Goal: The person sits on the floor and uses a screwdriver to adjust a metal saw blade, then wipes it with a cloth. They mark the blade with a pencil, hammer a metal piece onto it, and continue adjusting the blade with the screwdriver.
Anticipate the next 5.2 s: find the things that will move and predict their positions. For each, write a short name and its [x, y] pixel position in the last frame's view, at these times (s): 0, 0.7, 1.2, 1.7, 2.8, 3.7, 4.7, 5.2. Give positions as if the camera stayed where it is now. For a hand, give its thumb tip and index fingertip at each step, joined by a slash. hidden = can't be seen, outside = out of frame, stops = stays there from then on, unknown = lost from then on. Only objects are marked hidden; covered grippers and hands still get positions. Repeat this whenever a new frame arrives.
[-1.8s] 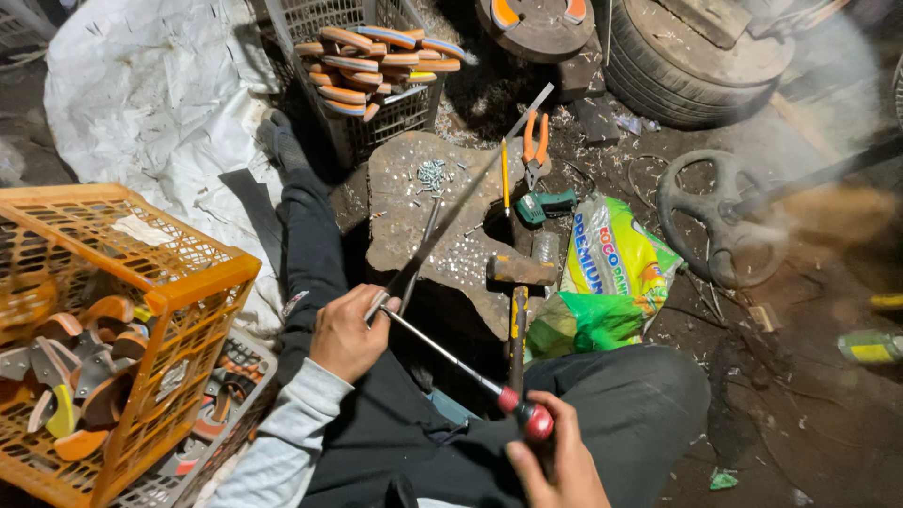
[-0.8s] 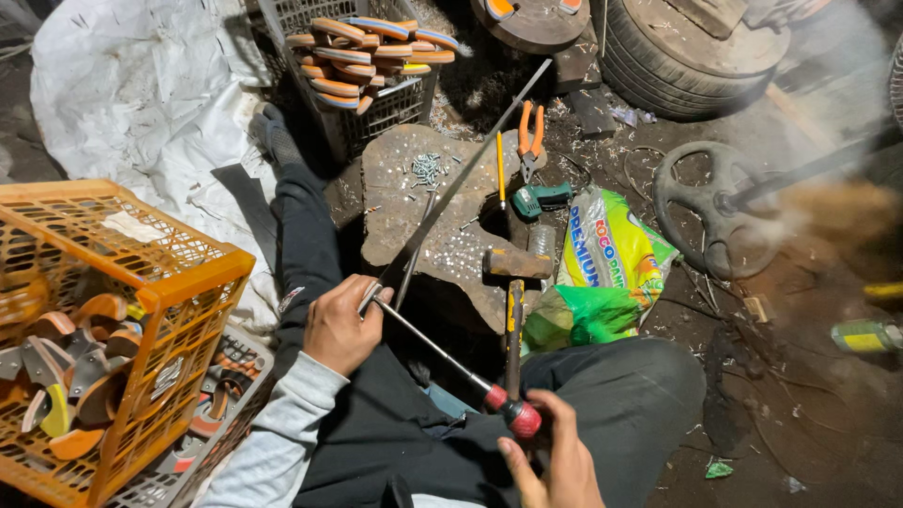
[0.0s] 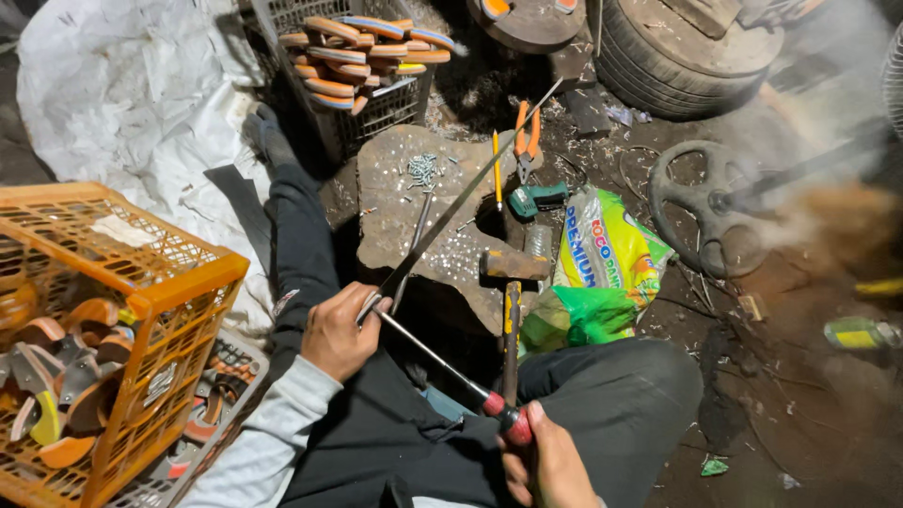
screwdriver with red and black handle: [477, 388] [467, 405] [488, 379] [457, 401] [480, 381] [477, 377] [485, 376] [490, 385]
left hand: [382, 297]/[378, 296] [383, 311]/[377, 312] [387, 315]/[384, 285] [386, 300]/[381, 287] [397, 309]/[388, 279] stops
right hand: [508, 419]/[509, 409] [486, 437]/[494, 429] [500, 419]/[482, 416] [474, 436]/[467, 411] [527, 432]/[531, 406] [531, 428]/[538, 407] [569, 420]/[530, 419] [524, 429]/[525, 400]

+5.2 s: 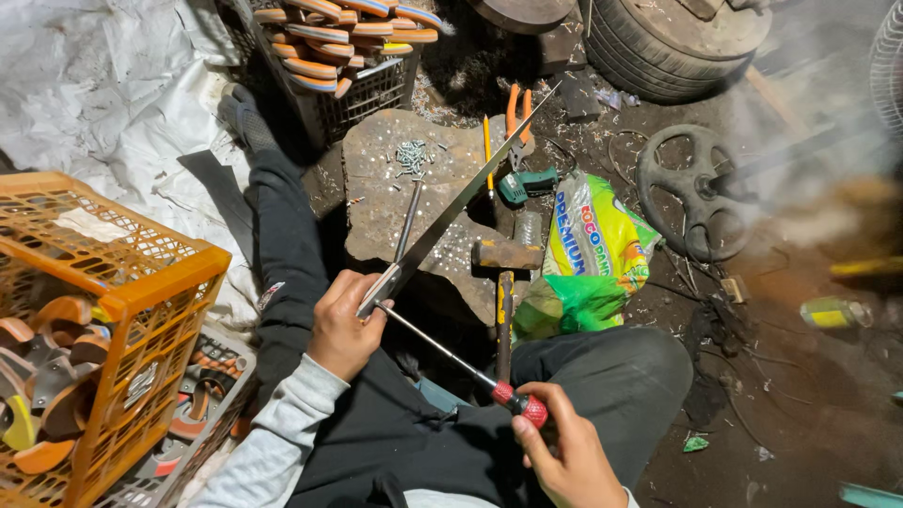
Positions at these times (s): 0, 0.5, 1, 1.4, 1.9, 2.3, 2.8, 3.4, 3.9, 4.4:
hand saw with grey and orange handle: [442, 223] [416, 241] [492, 282] [493, 283] [501, 277] [500, 271] [505, 275] [505, 269] [510, 264] [515, 263]
screwdriver with red and black handle: [483, 378] [473, 387] [491, 300] [509, 297] [517, 295] [499, 302] stops
left hand: [383, 302]/[381, 276] [366, 312]/[365, 288] [409, 363]/[421, 317] [418, 367]/[417, 344] [418, 367]/[418, 353] [417, 361]/[406, 359] [409, 363]/[407, 353] stops
right hand: [517, 421]/[517, 392] [505, 410]/[494, 411] [442, 322]/[446, 343] [450, 332]/[451, 354] [456, 334]/[453, 350] [443, 337]/[444, 356] [445, 334]/[444, 357] [440, 338]/[437, 355] [441, 337]/[437, 352] [442, 335]/[443, 359]

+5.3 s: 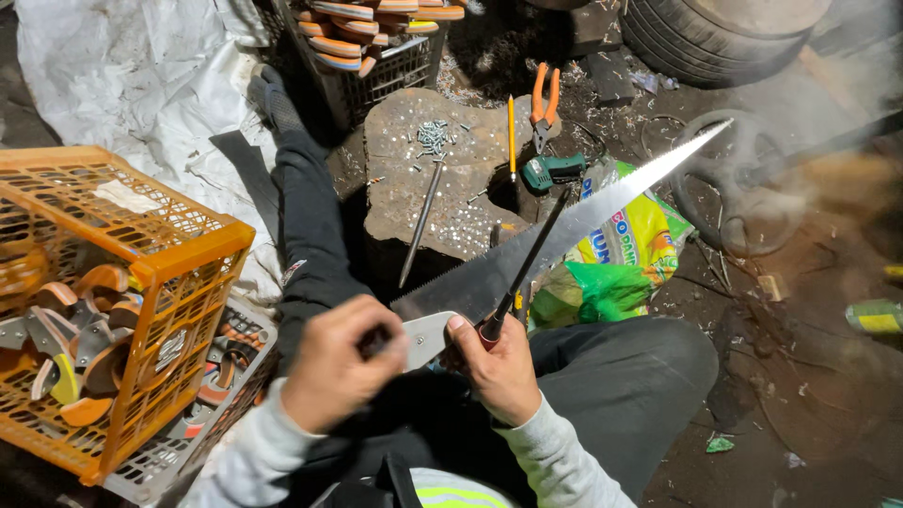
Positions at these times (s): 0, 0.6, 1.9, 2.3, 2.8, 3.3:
hand saw with grey and orange handle: [528, 250] [561, 266] [551, 258] [554, 252] [556, 246] [555, 238]
screwdriver with red and black handle: [515, 286] [574, 333] [531, 306] [529, 308] [523, 309] [511, 305]
left hand: [404, 340]/[393, 337] [425, 491]/[426, 484] [421, 370]/[409, 365] [412, 377]/[408, 365] [407, 381]/[406, 366] [412, 402]/[409, 364]
right hand: [454, 320]/[450, 335] [488, 362]/[506, 376] [457, 344]/[462, 372] [453, 348]/[459, 377] [447, 348]/[457, 377] [447, 345]/[457, 364]

